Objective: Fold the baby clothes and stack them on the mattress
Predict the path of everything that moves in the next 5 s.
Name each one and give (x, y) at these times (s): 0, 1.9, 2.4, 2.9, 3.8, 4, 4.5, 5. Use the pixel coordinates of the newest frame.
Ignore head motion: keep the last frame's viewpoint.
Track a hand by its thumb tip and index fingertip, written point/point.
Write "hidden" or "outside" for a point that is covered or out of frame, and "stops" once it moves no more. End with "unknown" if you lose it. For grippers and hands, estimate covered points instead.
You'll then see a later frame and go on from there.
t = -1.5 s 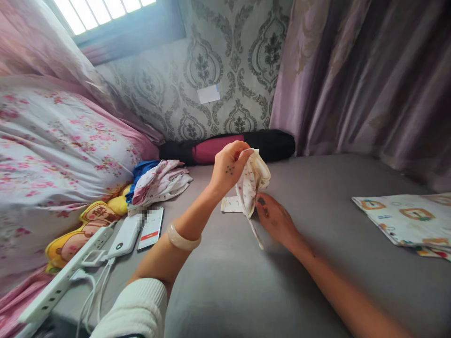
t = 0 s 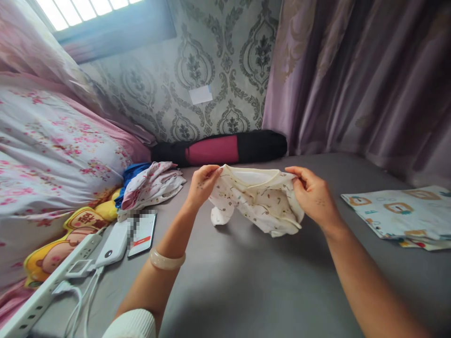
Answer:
white printed baby shirt: (257, 199) (238, 171) (244, 196) (236, 184) (242, 176) (241, 173) (241, 173) (236, 189)
left hand: (223, 170)/(222, 171) (207, 143)/(205, 144) (217, 158)/(218, 159) unknown
right hand: (294, 179)/(285, 169) (273, 143)/(271, 146) (269, 158)/(267, 164) (271, 152)/(269, 158) (271, 141)/(272, 146) (272, 140)/(272, 144) (269, 136)/(267, 140) (276, 155)/(270, 154)

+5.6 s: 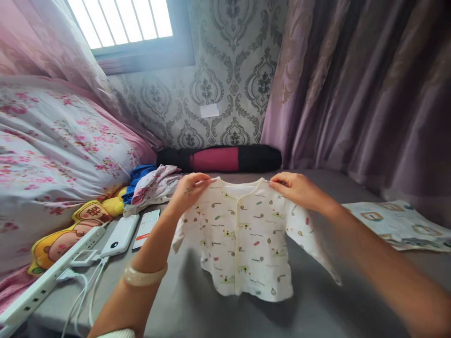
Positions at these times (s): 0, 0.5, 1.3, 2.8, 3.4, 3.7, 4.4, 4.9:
white printed baby shirt: (243, 237) (243, 241) (244, 230) (244, 211) stops
left hand: (213, 182)/(213, 183) (224, 200)/(225, 201) (229, 193)/(229, 195) (202, 198)/(198, 204) (195, 202)/(191, 204) (194, 194)/(190, 196) (188, 197)/(185, 195) (214, 220)/(210, 227)
right hand: (270, 184)/(268, 187) (263, 203)/(264, 208) (257, 195)/(257, 197) (281, 209)/(285, 214) (295, 207)/(294, 210) (300, 196)/(298, 197) (304, 198)/(302, 198) (276, 221)/(279, 229)

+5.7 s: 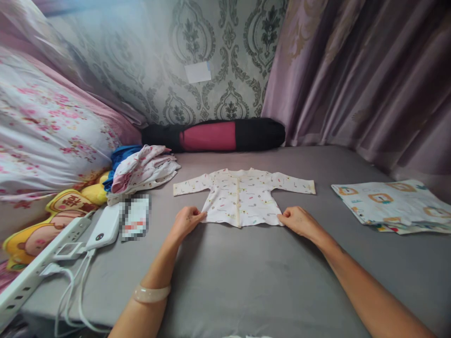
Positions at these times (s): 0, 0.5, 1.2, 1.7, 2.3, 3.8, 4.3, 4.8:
left hand: (206, 213)/(200, 220) (229, 225)/(234, 218) (235, 208)/(229, 218) (242, 219)/(241, 226) (238, 220)/(246, 210) (271, 210)/(268, 195) (261, 196)/(258, 195) unknown
right hand: (278, 216)/(284, 224) (263, 222)/(253, 217) (249, 212)/(251, 218) (246, 206)/(246, 214) (247, 216)/(247, 200) (240, 189)/(243, 182) (250, 169)/(251, 168) (254, 168)/(253, 168)

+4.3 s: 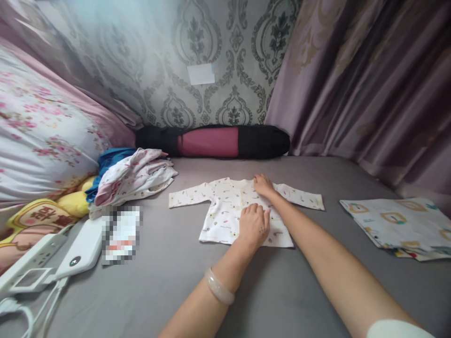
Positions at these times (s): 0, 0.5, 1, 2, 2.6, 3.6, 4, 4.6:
right hand: (254, 179)/(254, 178) (257, 178)/(255, 177) (241, 179)/(240, 180) (230, 175)/(227, 176) (239, 210)/(241, 198) (255, 211)/(256, 197) (256, 212)/(260, 199) (295, 190)/(287, 189)

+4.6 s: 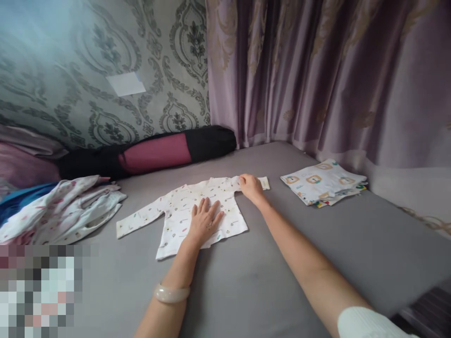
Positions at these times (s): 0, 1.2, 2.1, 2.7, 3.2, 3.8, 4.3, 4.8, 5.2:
left hand: (221, 213)/(218, 202) (230, 190)/(229, 185) (238, 192)/(229, 178) (196, 187)/(199, 192) (200, 198)/(202, 189) (194, 198)/(194, 187) (192, 199)/(195, 186) (191, 199)/(194, 190) (192, 198)/(194, 191)
right hand: (242, 178)/(238, 179) (266, 174)/(267, 174) (245, 164)/(246, 166) (217, 180)/(216, 179) (246, 170)/(239, 172) (214, 191)/(213, 185) (197, 199)/(198, 191) (212, 193)/(216, 183) (217, 189)/(220, 180)

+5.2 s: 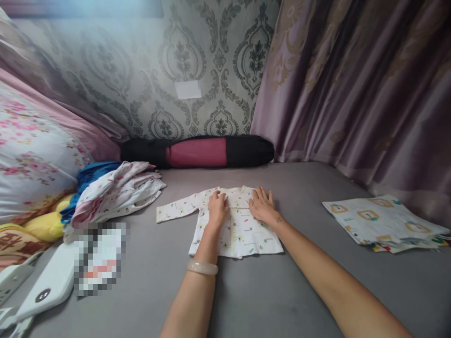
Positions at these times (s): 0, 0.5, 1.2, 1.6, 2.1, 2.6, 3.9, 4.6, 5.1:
left hand: (225, 202)/(227, 196) (237, 207)/(234, 197) (211, 197)/(210, 192) (208, 197)/(206, 194) (205, 196)/(204, 193) (204, 196)/(203, 194) (168, 204)/(159, 207) (165, 200)/(166, 201) (183, 179)/(178, 178)
right hand: (250, 200)/(254, 191) (242, 198)/(243, 190) (234, 194)/(242, 188) (227, 197)/(236, 189) (216, 203)/(222, 193) (221, 198)/(229, 190) (213, 201)/(212, 196) (203, 203)/(204, 199) (199, 202)/(202, 195)

